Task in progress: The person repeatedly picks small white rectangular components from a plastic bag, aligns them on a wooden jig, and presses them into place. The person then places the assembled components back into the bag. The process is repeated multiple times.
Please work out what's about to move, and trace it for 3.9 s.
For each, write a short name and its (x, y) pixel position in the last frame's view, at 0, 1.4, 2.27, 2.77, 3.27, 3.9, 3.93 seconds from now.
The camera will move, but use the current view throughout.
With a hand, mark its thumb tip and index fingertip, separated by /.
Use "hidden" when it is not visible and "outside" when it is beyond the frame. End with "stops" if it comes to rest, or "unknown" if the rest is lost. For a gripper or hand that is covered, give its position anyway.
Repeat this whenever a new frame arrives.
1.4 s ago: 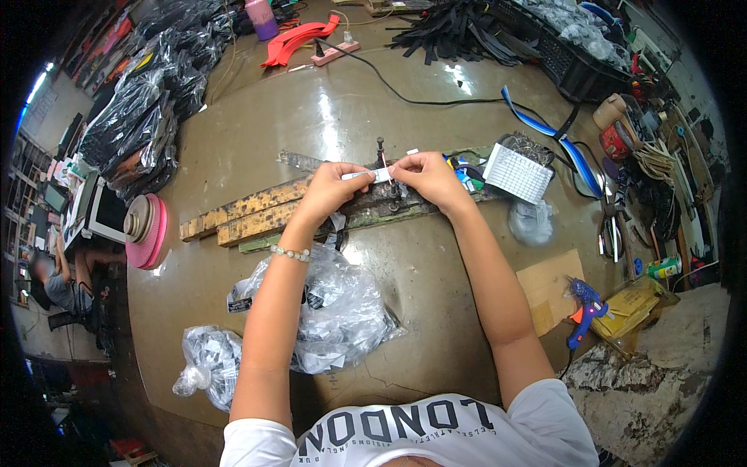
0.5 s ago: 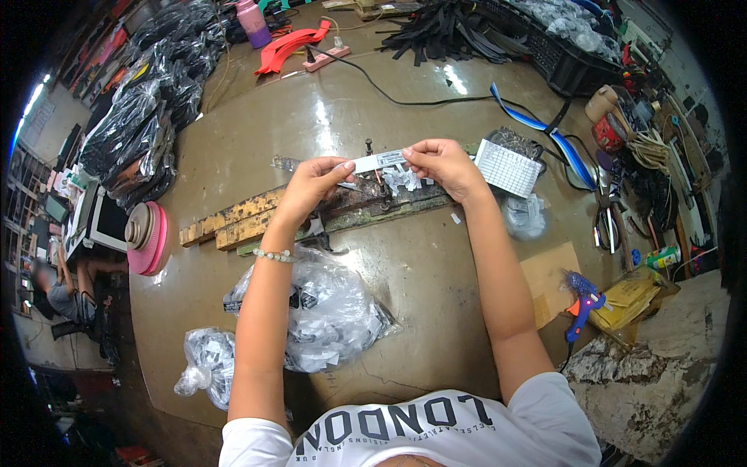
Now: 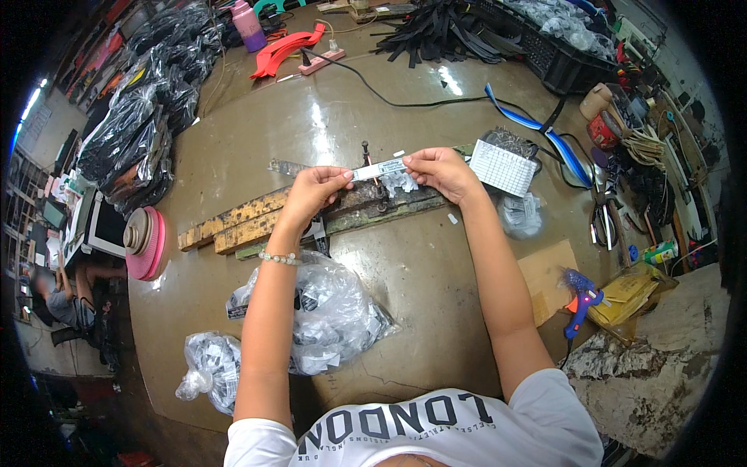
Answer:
stack of cut labels: hidden (397, 164) (425, 151) (424, 151) (421, 158) (402, 160) (401, 160)
right hand: (406, 160)/(404, 163) (379, 171)/(383, 173) (404, 153)/(409, 162) (403, 155)/(408, 163) (404, 162)/(413, 170) (381, 165)/(386, 173) (380, 165)/(385, 173)

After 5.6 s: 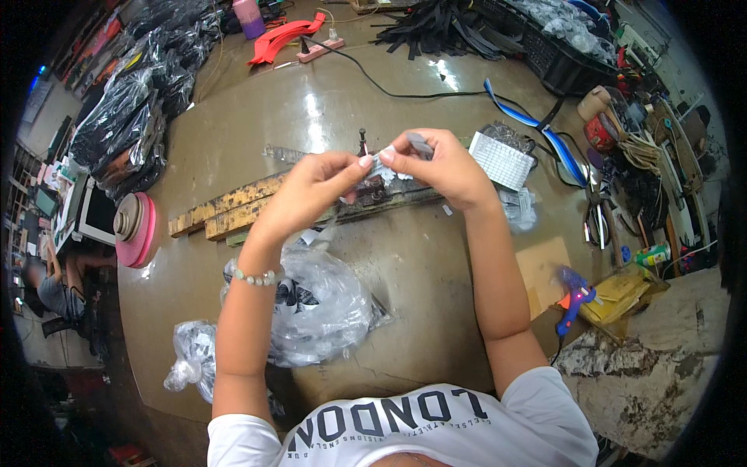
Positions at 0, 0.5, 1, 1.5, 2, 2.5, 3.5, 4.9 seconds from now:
printed white label ribbon: (369, 163) (365, 158) (367, 161) (359, 161) (361, 163) (360, 165) (378, 154) (253, 198)
stack of cut labels: (420, 146) (429, 143) (426, 146) (419, 156) (398, 149) (405, 152) (426, 137) (491, 137)
left hand: (360, 156)/(364, 179) (346, 162)/(346, 166) (346, 167)/(346, 167) (349, 163)/(349, 163) (354, 164)/(353, 163) (353, 165)/(351, 164) (356, 159)/(354, 165) (253, 214)/(262, 206)
right hand: (387, 160)/(389, 164) (405, 147)/(407, 154) (402, 152)/(408, 160) (417, 126)/(415, 136) (376, 154)/(377, 161) (383, 161)/(388, 161) (400, 147)/(406, 155) (508, 111)/(501, 119)

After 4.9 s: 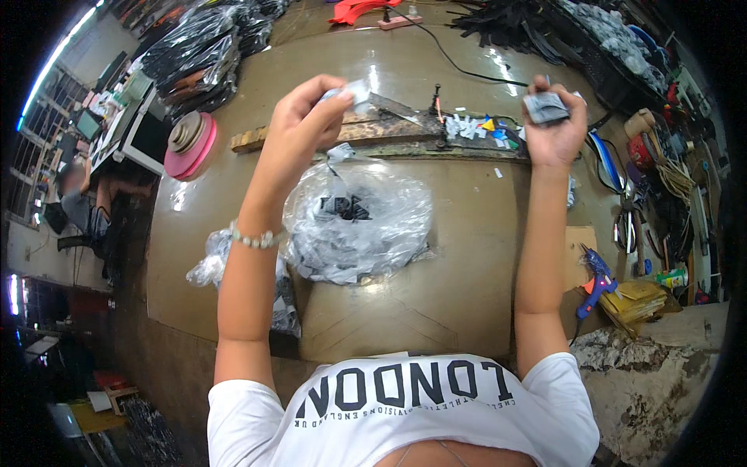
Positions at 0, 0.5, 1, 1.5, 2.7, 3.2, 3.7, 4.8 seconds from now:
stack of cut labels: (545, 107) (415, 248) (401, 239) (465, 147) (397, 161) (369, 92) hidden (427, 94)
black and white label ribbon: hidden hidden hidden (403, 196) (335, 211) (335, 147) (438, 39) (308, 124)
left hand: (351, 105)/(356, 106) (361, 266)/(343, 253) (362, 248)/(355, 237) (330, 209)/(320, 196) (326, 190)/(300, 128) (364, 169)/(363, 172) (360, 214)/(358, 204) (260, 127)/(260, 107)
right hand: (560, 89)/(554, 95) (420, 241)/(424, 241) (410, 242)/(401, 232) (415, 154)/(440, 168) (354, 192)/(357, 172) (331, 91)/(347, 82) unknown

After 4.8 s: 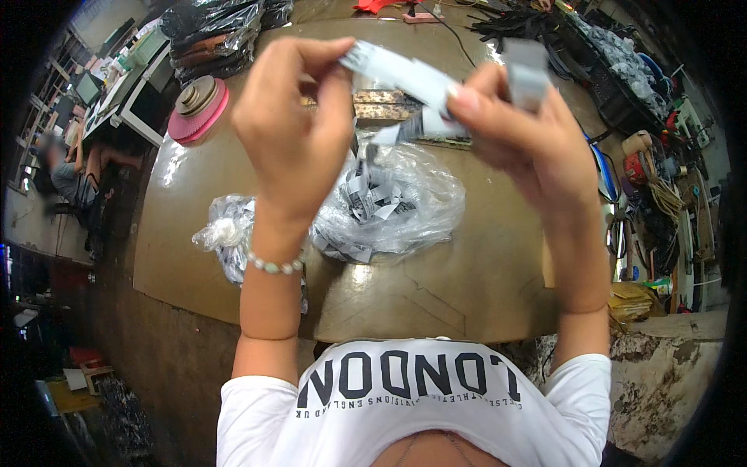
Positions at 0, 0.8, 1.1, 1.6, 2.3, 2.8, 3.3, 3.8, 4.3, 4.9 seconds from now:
stack of cut labels: (525, 76) (467, 340) (455, 346) (595, 277) (543, 230) (427, 180) (409, 183) (412, 191) (436, 193) (448, 213)
black and white label ribbon: (403, 76) (393, 291) (395, 330) (479, 268) (451, 263) (404, 243) (402, 254) (412, 266) (413, 267) (396, 180)
black and white label ribbon: hidden hidden hidden (365, 201) (350, 135) (370, 146) (355, 163) (363, 162) (369, 150) (355, 144)
left hand: (333, 73)/(345, 53) (394, 384)/(373, 385) (332, 382)/(321, 395) (356, 211)/(346, 220) (337, 157)/(338, 125) (360, 158)/(391, 136) (337, 147)/(377, 127) (350, 150)/(387, 126) (369, 148)/(394, 114) (320, 117)/(364, 113)
right hand: (465, 109)/(472, 127) (443, 374)/(447, 377) (424, 375)/(427, 386) (564, 261)/(559, 258) (489, 235)/(484, 229) (388, 164)/(385, 144) (368, 181)/(367, 175) (374, 180)/(372, 171) (403, 183)/(386, 167) (429, 201)/(418, 191)

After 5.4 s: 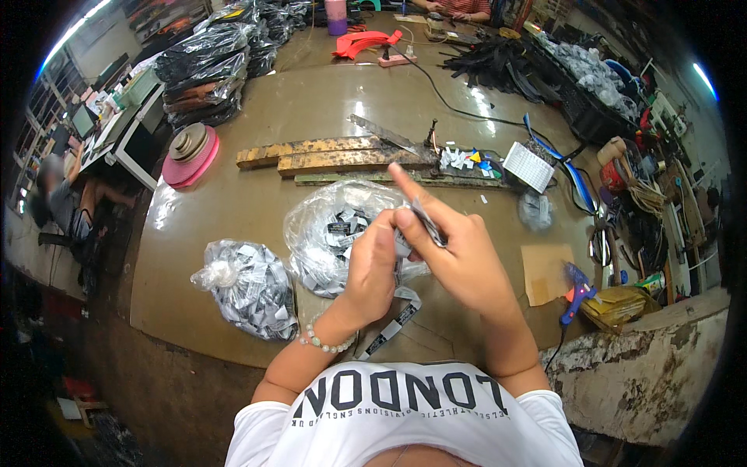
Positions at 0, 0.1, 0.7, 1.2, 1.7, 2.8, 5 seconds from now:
stack of cut labels: (427, 224) (447, 226) (494, 217) (510, 237) (573, 149) (480, 124) (472, 144)
black and white label ribbon: (404, 292) (407, 290) (425, 247) (431, 243) (409, 135) (433, 127) (430, 149)
black and white label ribbon: (402, 243) (426, 210) (430, 241) (431, 243) (409, 135) (433, 127) (430, 149)
left hand: (395, 223)/(418, 218) (412, 234)/(425, 234) (416, 257)/(420, 257) (425, 255)/(417, 248) (232, 137)/(226, 149) (432, 127)/(428, 130) (414, 146)/(411, 149)
right hand: (402, 227)/(398, 182) (417, 222)/(412, 176) (448, 239)/(446, 236) (462, 234)/(465, 233) (538, 144)/(539, 146) (465, 119)/(452, 130) (455, 149)/(457, 151)

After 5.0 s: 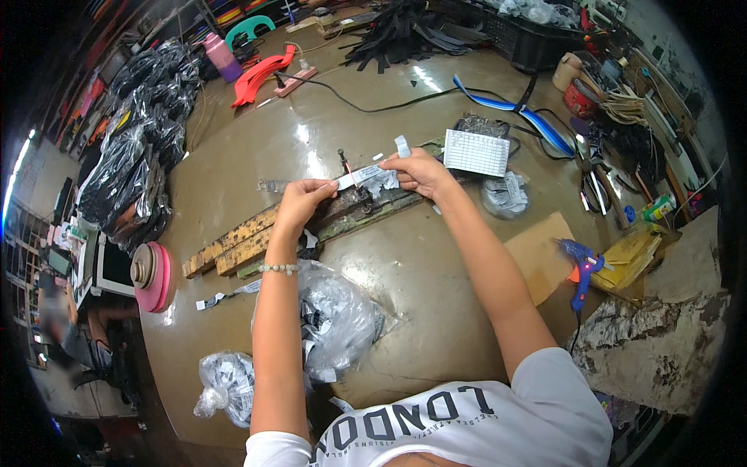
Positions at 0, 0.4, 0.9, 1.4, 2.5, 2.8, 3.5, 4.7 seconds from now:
stack of cut labels: (402, 147) (396, 144) (375, 161) (374, 151) (404, 148) (403, 149) (377, 160) (399, 148)
black and white label ribbon: (356, 177) (346, 178) (348, 180) (342, 169) (355, 177) (351, 180) (348, 179) (352, 174)
black and white label ribbon: (356, 177) (346, 178) (348, 180) (342, 169) (355, 177) (351, 180) (348, 179) (352, 174)
right hand: (384, 162)/(388, 164) (378, 146)/(374, 155) (354, 173)/(356, 175) (349, 164)/(356, 167) (381, 162)/(386, 164) (382, 160)/(387, 163) (355, 168)/(358, 173) (376, 157)/(384, 162)

